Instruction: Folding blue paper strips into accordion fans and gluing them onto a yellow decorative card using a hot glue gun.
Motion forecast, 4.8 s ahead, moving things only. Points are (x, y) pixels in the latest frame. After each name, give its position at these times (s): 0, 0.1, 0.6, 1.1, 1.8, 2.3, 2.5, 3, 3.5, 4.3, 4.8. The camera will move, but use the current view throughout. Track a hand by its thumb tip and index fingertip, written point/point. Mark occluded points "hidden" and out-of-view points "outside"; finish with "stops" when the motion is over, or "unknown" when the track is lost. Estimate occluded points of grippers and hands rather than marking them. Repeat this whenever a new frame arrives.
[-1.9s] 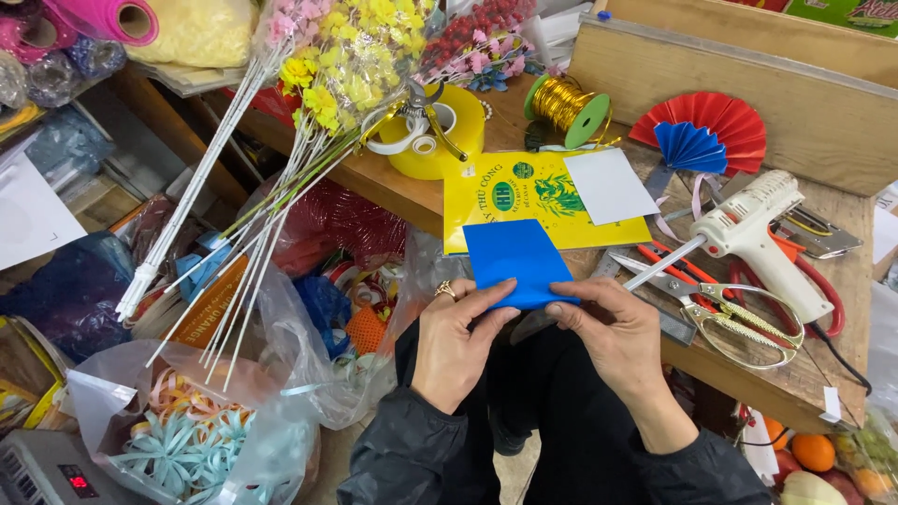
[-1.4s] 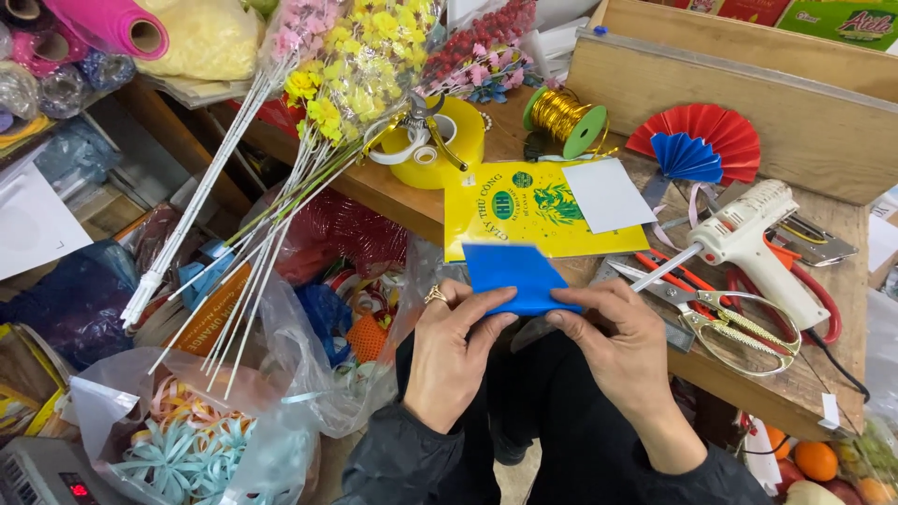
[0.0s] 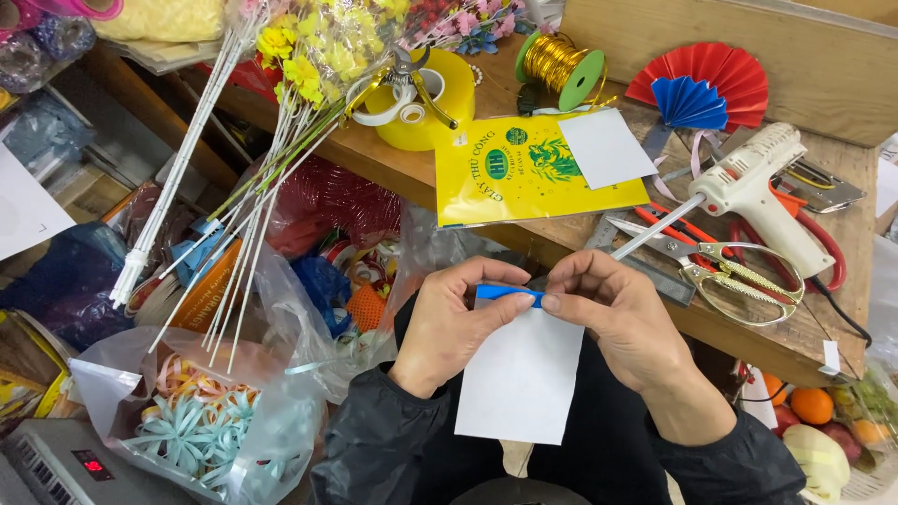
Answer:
blue paper square with white back: (521, 368) (521, 371) (514, 374) (510, 373) (509, 343) (537, 373) (550, 374) (556, 393) (518, 289) (487, 169) (491, 168)
left hand: (530, 297)/(525, 273) (529, 297)/(523, 273) (532, 307)/(529, 282) (532, 309)/(528, 276) (507, 290)/(499, 270) (533, 325)/(534, 286) (526, 330)/(523, 295) (506, 338)/(497, 304) (507, 245)/(508, 233) (481, 190)/(485, 190) (482, 191)/(480, 190)
right hand: (539, 296)/(544, 281) (545, 286)/(541, 286) (534, 305)/(540, 317) (531, 312)/(539, 321) (623, 291)/(602, 281) (546, 312)/(550, 323) (564, 318)/(567, 327) (563, 326)/(565, 332) (542, 246)/(538, 227) (503, 189)/(504, 188) (506, 187)/(509, 183)

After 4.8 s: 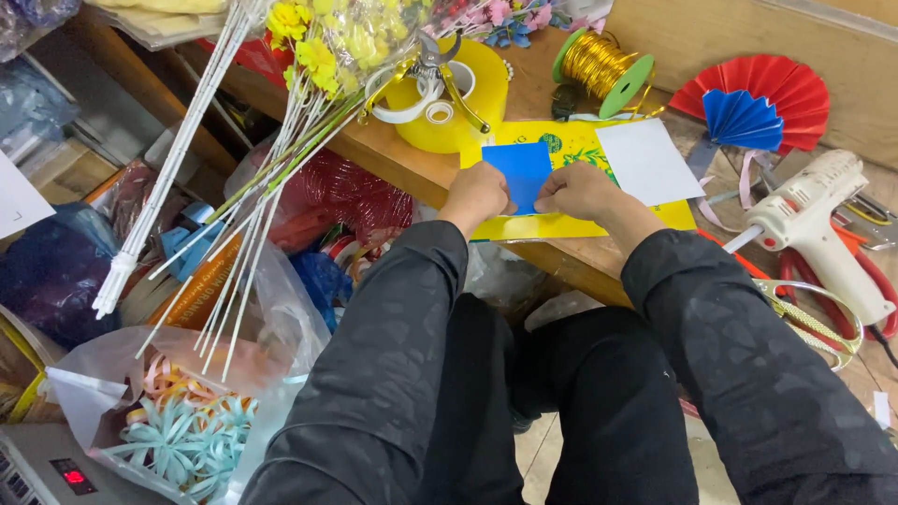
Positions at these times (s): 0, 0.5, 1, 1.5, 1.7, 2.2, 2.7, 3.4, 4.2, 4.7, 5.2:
white hot glue gun: (810, 213) (810, 213) (810, 213) (810, 213) (810, 213) (810, 213) (810, 213) (807, 214) outside outside (893, 198)
left hand: (508, 202)/(506, 200) (507, 202)/(501, 199) (502, 201)/(491, 195) (506, 207)/(493, 202) (504, 205)/(492, 201) (495, 211)/(475, 203) (467, 198)/(454, 197) (483, 302)/(480, 297) (467, 297)/(464, 295) (471, 301)/(468, 296) (477, 302)/(477, 301)
right hand: (536, 200)/(539, 195) (533, 203)/(537, 197) (529, 202)/(535, 197) (528, 205)/(542, 200) (536, 205)/(549, 190) (553, 207)/(564, 188) (560, 202)/(569, 175) (840, 280)/(873, 253) outside outside (823, 213)/(817, 197)

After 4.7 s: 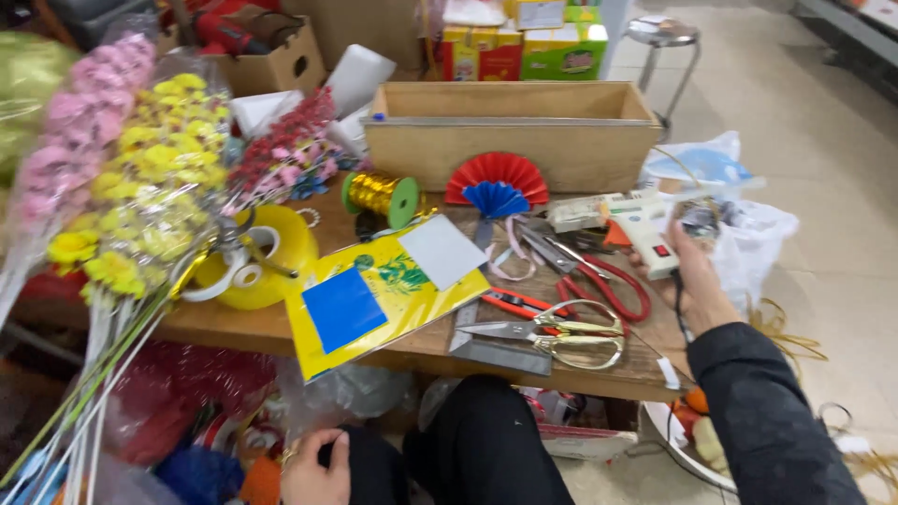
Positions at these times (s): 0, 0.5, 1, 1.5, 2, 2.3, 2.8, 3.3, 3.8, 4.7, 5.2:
blue paper square with white back: (344, 309) (344, 309) (336, 311) (335, 301) (347, 314) (375, 346) (379, 343) (382, 345) (357, 333) (355, 303) (357, 298)
white hot glue gun: (629, 217) (580, 236) (529, 242) stops
left hand: (347, 430)/(343, 425) (344, 430)/(344, 430) (340, 349)/(325, 334) (350, 320)/(351, 320) (342, 308)/(344, 302) (356, 310)/(359, 304) (354, 313)/(361, 312) (357, 325)/(367, 320) (353, 334)/(347, 319) (356, 327)/(355, 323) (355, 319)/(337, 309)
right hand: (682, 224)/(659, 230) (560, 252)/(556, 241) (378, 323)/(375, 308) (373, 322)/(363, 305) (367, 304)/(360, 297) (373, 303)/(372, 301) (388, 306)/(380, 303) (393, 313)/(384, 309) (341, 304)/(351, 304) (379, 312)/(381, 305) (378, 306)/(381, 299)

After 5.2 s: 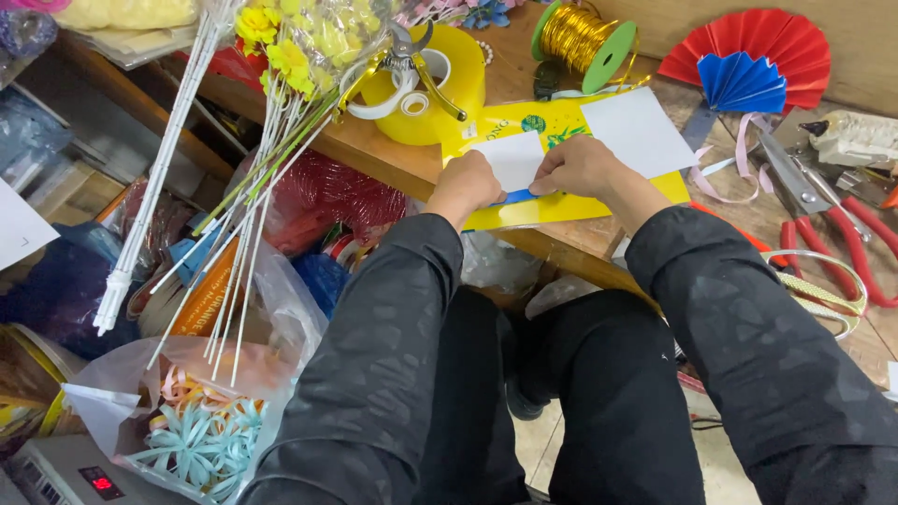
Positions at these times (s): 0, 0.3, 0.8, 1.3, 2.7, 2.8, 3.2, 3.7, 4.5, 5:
blue paper square with white back: (511, 167) (511, 166) (511, 166) (510, 165) (508, 162) (508, 168) (515, 169) (513, 166) (510, 210) (511, 138)
left hand: (501, 190)/(482, 173) (499, 187)/(481, 170) (500, 187)/(480, 172) (500, 192)/(481, 170) (490, 196)/(469, 188) (491, 197)/(469, 190) (489, 201)/(473, 200) (489, 202)/(478, 187) (509, 158)/(510, 147) (488, 119)/(513, 139)
right hand: (531, 183)/(535, 175) (534, 182)/(536, 177) (535, 185)/(537, 177) (535, 188)/(535, 179) (515, 195)/(550, 174) (524, 197)/(553, 174) (550, 194)/(567, 169) (548, 197)/(562, 170) (549, 160)/(542, 156) (514, 163)/(523, 145)

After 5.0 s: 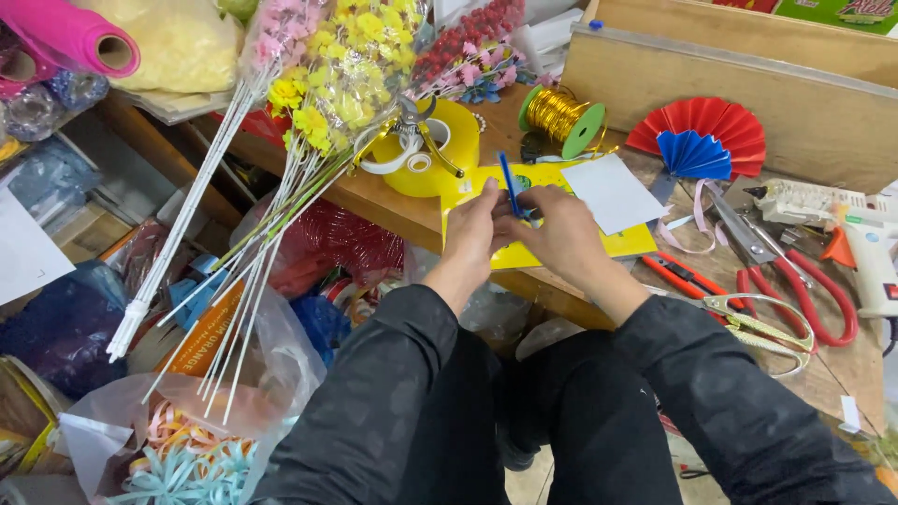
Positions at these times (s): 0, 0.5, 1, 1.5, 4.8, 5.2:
blue paper square with white back: (511, 191) (515, 214) (508, 223) (512, 217) (511, 228) (508, 215)
left hand: (493, 175)/(512, 192) (499, 234)/(507, 219) (507, 235)/(501, 226) (506, 239)/(501, 228) (495, 234)/(496, 228) (497, 235)/(497, 228)
right hand: (513, 212)/(521, 197) (535, 228)/(530, 221) (532, 228)/(531, 223) (530, 229)/(531, 220) (813, 42)/outside (546, 195)/(538, 160)

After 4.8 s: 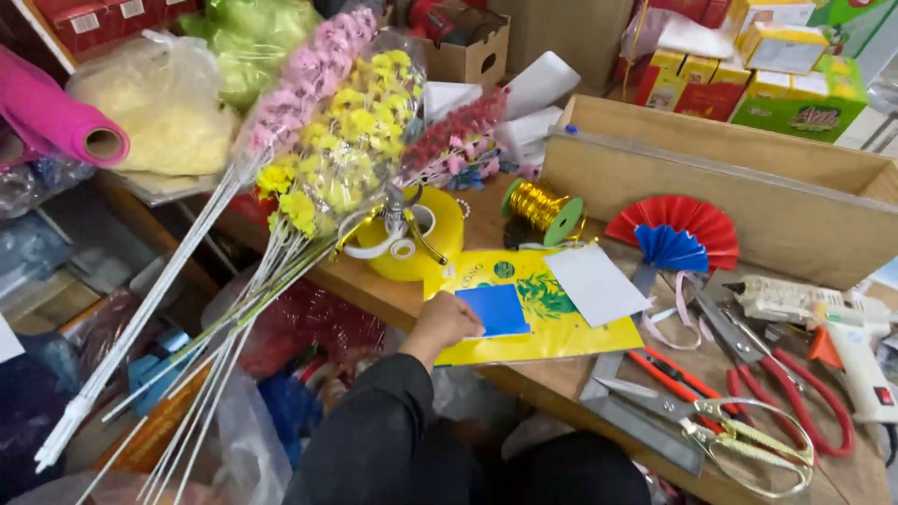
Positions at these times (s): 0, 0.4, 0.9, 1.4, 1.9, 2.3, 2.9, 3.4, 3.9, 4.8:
left hand: (476, 316)/(478, 309) (478, 319)/(479, 311) (481, 324)/(477, 310) (480, 322)/(478, 312) (476, 327)/(477, 316) (474, 329)/(477, 323) (476, 321)/(478, 316) (473, 324)/(476, 321) (483, 329)/(468, 328) (464, 335)/(452, 327)
right hand: (777, 168)/(753, 128) (527, 288)/(519, 252) (495, 323)/(495, 315) (497, 315)/(495, 310) (499, 320)/(498, 316) (497, 322)/(498, 316) (497, 322)/(498, 316) (503, 324)/(506, 317) (509, 326)/(519, 311) (517, 330)/(527, 310)

